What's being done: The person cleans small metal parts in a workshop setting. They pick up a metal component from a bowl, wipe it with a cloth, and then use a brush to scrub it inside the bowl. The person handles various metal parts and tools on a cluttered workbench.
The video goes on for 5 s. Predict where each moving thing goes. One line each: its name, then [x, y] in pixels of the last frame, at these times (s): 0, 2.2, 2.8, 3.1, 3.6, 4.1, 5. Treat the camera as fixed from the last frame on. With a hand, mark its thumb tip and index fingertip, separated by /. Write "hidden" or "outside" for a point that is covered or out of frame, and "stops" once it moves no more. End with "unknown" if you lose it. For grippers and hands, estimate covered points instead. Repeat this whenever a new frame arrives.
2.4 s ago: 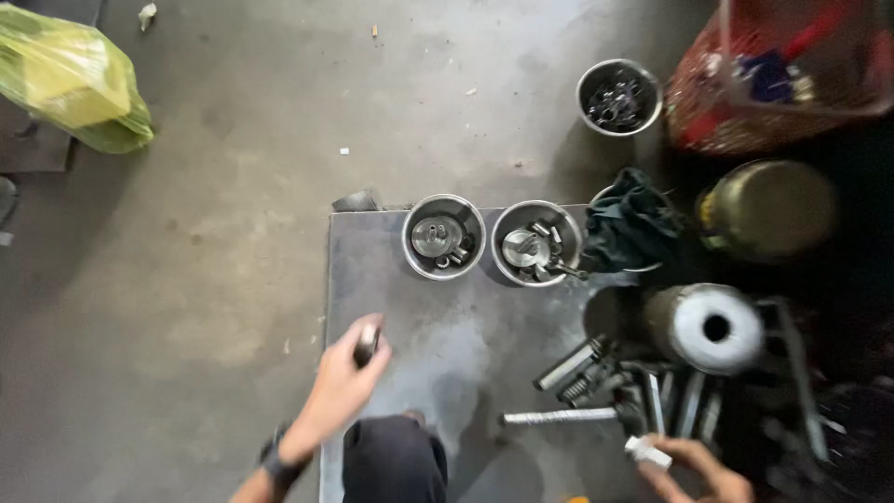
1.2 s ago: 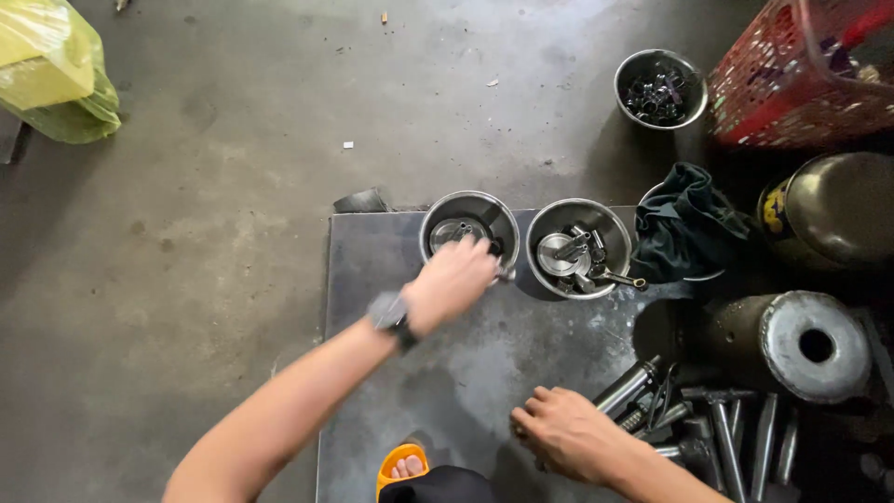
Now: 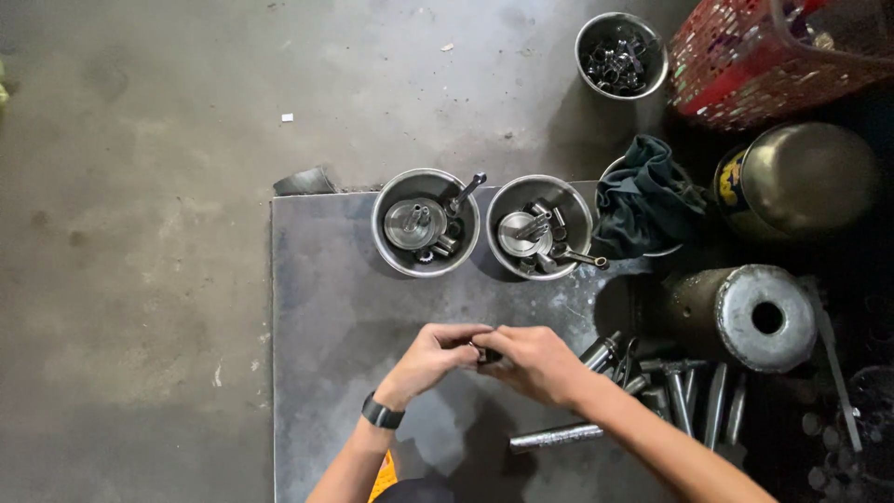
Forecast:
shallow steel bowl: [809, 177] [827, 188] [590, 366] [521, 350] [530, 333] stops
small needle roller bearing: [479, 352] [474, 430] [632, 391] [595, 389] [553, 377] [501, 327] [464, 326]
left hand: [473, 350]/[488, 330] [473, 428]/[467, 413] [652, 411]/[626, 405] [593, 405]/[584, 407] [549, 385]/[545, 385] [503, 335]/[496, 333] [465, 329]/[468, 330]
right hand: [492, 371]/[479, 340] [877, 242]/[874, 249] [636, 442]/[630, 425] [518, 416]/[525, 412] [815, 452]/[838, 448] outside [501, 339]/[497, 312]

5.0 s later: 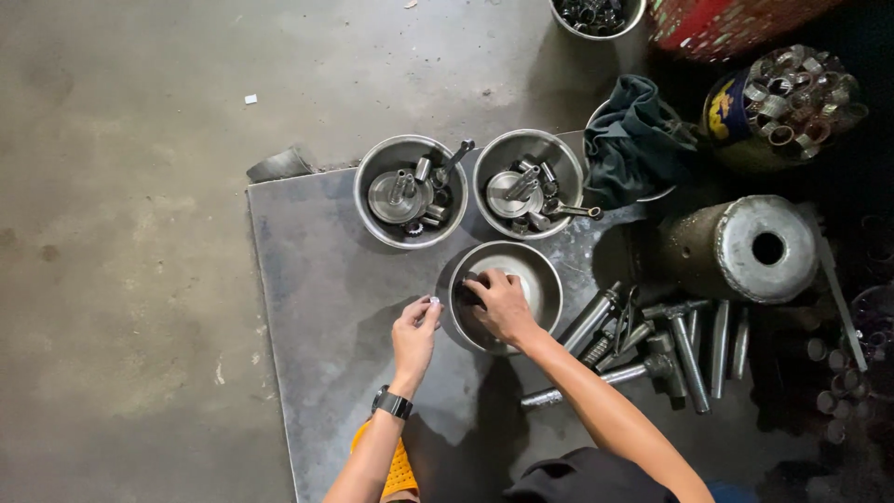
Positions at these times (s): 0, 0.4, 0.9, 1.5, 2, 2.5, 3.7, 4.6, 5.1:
small needle roller bearing: [434, 300] [437, 298] [438, 294] [440, 297] [495, 287] hidden hidden hidden [442, 193]
small dark metal ring: [472, 285] [472, 290] [468, 290] [476, 288] [508, 293] [607, 327] hidden hidden hidden
metal pliers: [624, 319] [624, 319] [624, 319] [624, 319] hidden hidden hidden [648, 319] [472, 193]
left hand: [436, 303]/[440, 303] [439, 301]/[441, 303] [440, 299]/[441, 299] [442, 300]/[446, 299] [488, 300]/[488, 290] [598, 358]/[591, 326] [649, 363]/[626, 347] [457, 197]/[452, 200] [439, 205]/[435, 191]
right hand: [474, 310]/[467, 282] [479, 311]/[469, 281] [481, 311]/[472, 281] [489, 307]/[481, 276] [505, 309]/[510, 278] [600, 347]/[616, 313] [607, 329]/[628, 316] [619, 316]/[610, 308] [481, 207]/[471, 192]

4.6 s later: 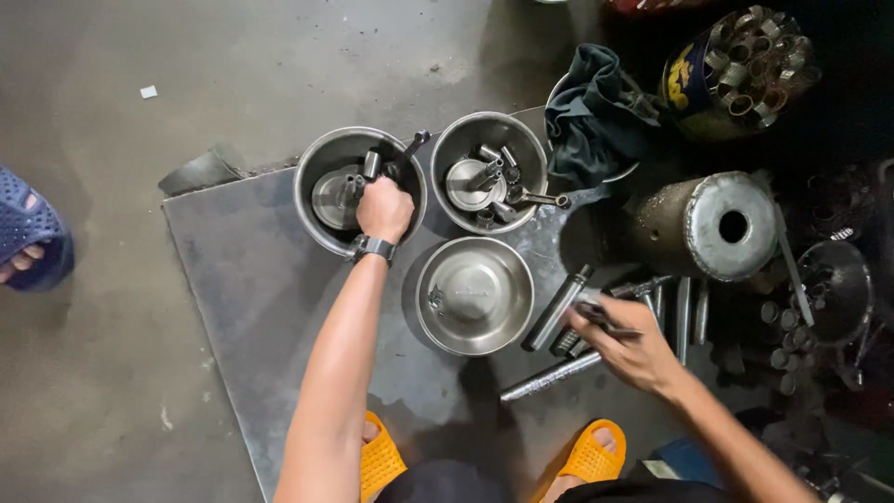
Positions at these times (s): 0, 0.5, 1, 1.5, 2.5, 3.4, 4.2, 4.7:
small needle roller bearing: hidden [377, 202] [384, 210] [390, 215] [390, 201] [395, 198] stops
metal pliers: [603, 320] [411, 197] [416, 217] [422, 220] [420, 205] [425, 205] stops
left hand: [401, 195]/[396, 198] [375, 215]/[369, 200] [368, 211]/[395, 201] [372, 212]/[394, 204] [378, 201]/[394, 195] [390, 196]/[401, 193] stops
right hand: [575, 320]/[566, 311] [422, 216]/[409, 198] [420, 235]/[425, 223] [428, 240]/[428, 228] [429, 227]/[439, 217] [438, 222]/[447, 213] stops

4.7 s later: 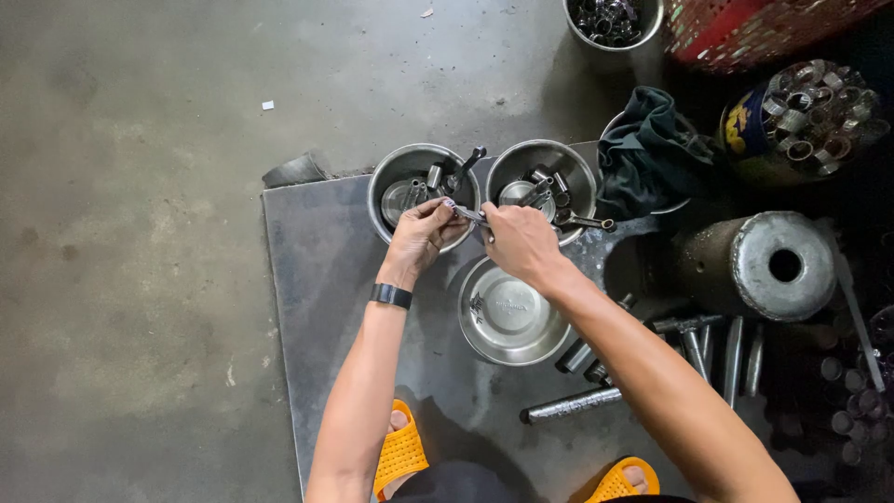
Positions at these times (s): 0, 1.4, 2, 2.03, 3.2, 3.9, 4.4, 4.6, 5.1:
right hand: [486, 231]/[494, 223] [483, 239]/[480, 228] [489, 235]/[495, 227] [488, 235]/[494, 227] [487, 233]/[494, 222] [478, 236]/[484, 225] [483, 236]/[493, 225] [480, 238]/[472, 224] [479, 238]/[484, 230]

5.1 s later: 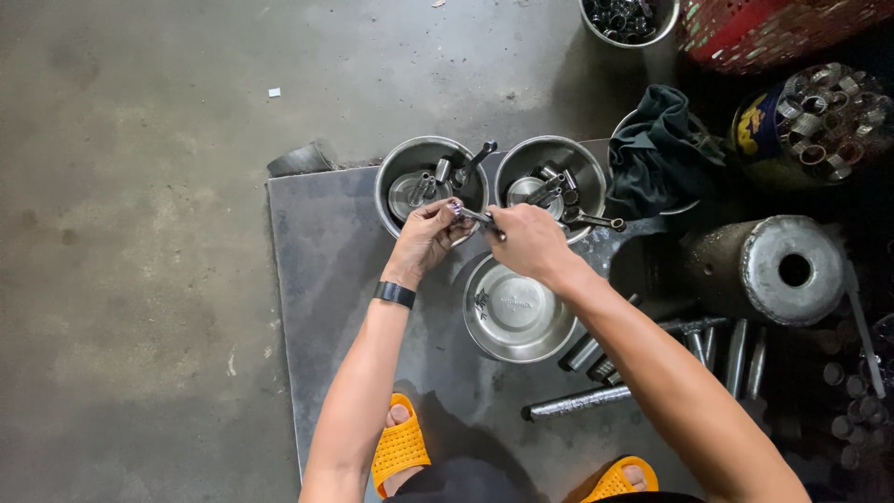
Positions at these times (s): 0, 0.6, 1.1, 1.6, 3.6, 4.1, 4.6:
small needle roller bearing: [454, 208] [456, 209] hidden hidden hidden outside [791, 122]
metal pliers: [481, 218] [481, 214] [555, 294] [606, 335] hidden hidden [787, 374]
khaki cloth rag: hidden hidden hidden hidden hidden outside [859, 221]
left hand: [446, 205]/[460, 202] [449, 205]/[458, 201] [467, 201]/[468, 201] [475, 210]/[469, 211] unknown
right hand: [486, 236]/[491, 228] [493, 233]/[500, 216] [560, 306]/[552, 283] [599, 350]/[606, 346] unknown

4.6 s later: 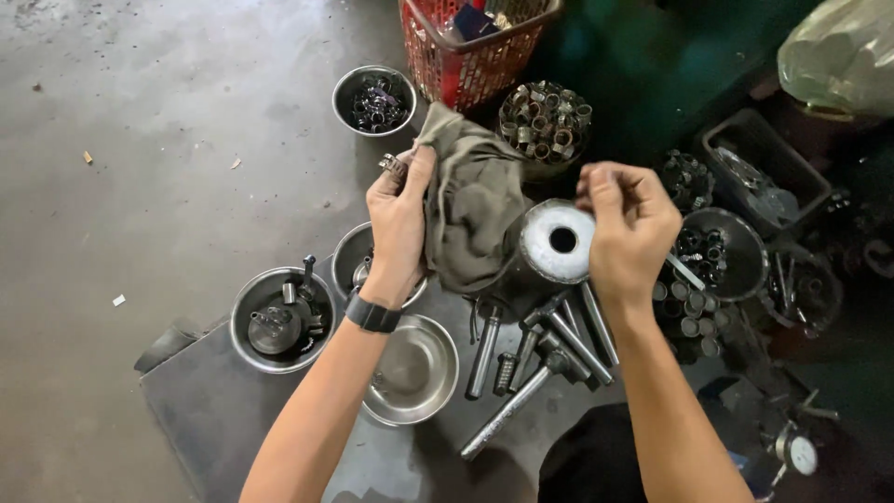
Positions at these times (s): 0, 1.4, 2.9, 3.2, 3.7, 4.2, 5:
small needle roller bearing: [391, 165] [480, 170] [500, 243] [516, 226] [517, 219] [521, 223] [528, 231]
khaki cloth rag: [472, 200] [520, 268] [513, 269] [518, 263] [517, 267] [602, 237] [523, 248]
left hand: [422, 153]/[437, 147] [509, 181]/[524, 198] [498, 244]/[506, 234] [505, 239]/[508, 234] [502, 236]/[507, 224] [507, 258]/[519, 245] [517, 229]/[492, 196]
right hand: [601, 168]/[590, 167] [553, 251]/[539, 241] [519, 235]/[514, 228] [544, 220]/[523, 224] [523, 229]/[515, 223] [699, 180]/[654, 183] [548, 223]/[542, 211]

